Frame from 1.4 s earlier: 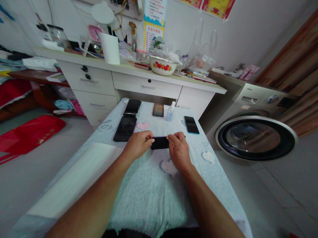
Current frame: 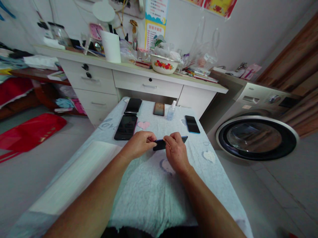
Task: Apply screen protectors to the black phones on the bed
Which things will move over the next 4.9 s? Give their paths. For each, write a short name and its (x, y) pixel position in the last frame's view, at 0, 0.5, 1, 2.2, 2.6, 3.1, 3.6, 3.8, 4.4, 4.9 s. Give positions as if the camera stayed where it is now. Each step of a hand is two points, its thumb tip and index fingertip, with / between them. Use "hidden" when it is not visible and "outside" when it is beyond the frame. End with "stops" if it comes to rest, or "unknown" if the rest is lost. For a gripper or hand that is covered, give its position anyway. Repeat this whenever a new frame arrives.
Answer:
right hand: (169, 143)/(162, 141) (162, 144)/(157, 145) (171, 143)/(165, 141) (178, 140)/(173, 138) (167, 144)/(161, 142) (165, 145)/(159, 144) (166, 145)/(160, 144) (165, 145)/(158, 144) (172, 143)/(166, 141) (165, 145)/(158, 144)

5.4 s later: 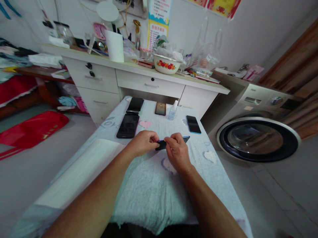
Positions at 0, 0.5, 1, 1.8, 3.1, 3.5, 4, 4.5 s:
right hand: (169, 144)/(163, 140) (175, 140)/(170, 138) (166, 144)/(160, 142) (175, 140)/(170, 138) (176, 141)/(170, 138) (170, 143)/(164, 139) (167, 143)/(160, 141) (175, 140)/(170, 138)

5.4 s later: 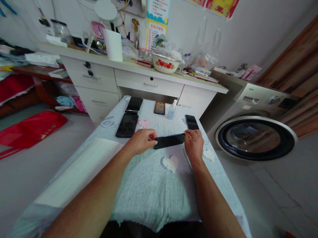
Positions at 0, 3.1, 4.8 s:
left hand: (156, 143)/(155, 143) (156, 136)/(154, 139) (156, 135)/(154, 138)

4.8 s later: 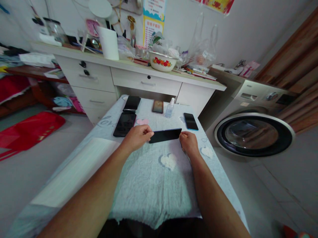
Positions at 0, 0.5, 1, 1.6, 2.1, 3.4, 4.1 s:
black phone with blue edges: (165, 136) (165, 136) (165, 135) (168, 133) (171, 138) stops
left hand: (153, 133)/(152, 136) (153, 133)/(152, 136) (152, 134)/(152, 136) (153, 133)/(155, 133) (160, 137)/(162, 137) (156, 134)/(157, 135) (156, 134)/(157, 135)

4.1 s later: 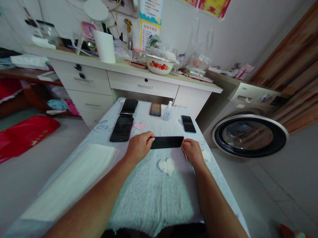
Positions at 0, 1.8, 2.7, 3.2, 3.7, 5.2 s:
black phone with blue edges: (166, 142) (172, 135) (164, 134) (161, 134) (164, 134) (166, 133)
small orange scraper card: (185, 153) hidden hidden hidden (179, 134) (182, 136)
left hand: (153, 139)/(155, 139) (155, 137)/(156, 136) (158, 138)/(158, 133) (158, 136)/(159, 134) stops
right hand: (184, 144)/(180, 145) (191, 134)/(188, 132) (175, 127)/(170, 124) (168, 130)/(161, 128) (177, 130)/(171, 125) (180, 130)/(175, 124)

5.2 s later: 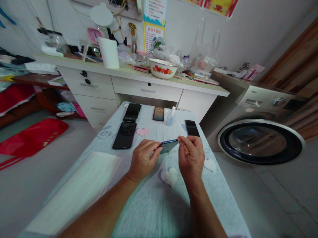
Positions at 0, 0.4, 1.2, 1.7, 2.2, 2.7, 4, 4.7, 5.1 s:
black phone with blue edges: (168, 145) (165, 147) (166, 146) (166, 146) (165, 146) (161, 147) (169, 146) stops
small orange scraper card: (185, 149) (174, 151) (179, 151) (176, 152) (175, 152) hidden (180, 158) stops
right hand: (183, 143)/(178, 137) (173, 147)/(166, 139) (178, 146)/(172, 139) (175, 147)/(169, 140) (175, 148)/(169, 141) (169, 150)/(162, 142) (182, 145)/(178, 142) (177, 147)/(174, 145) (176, 148)/(173, 146)

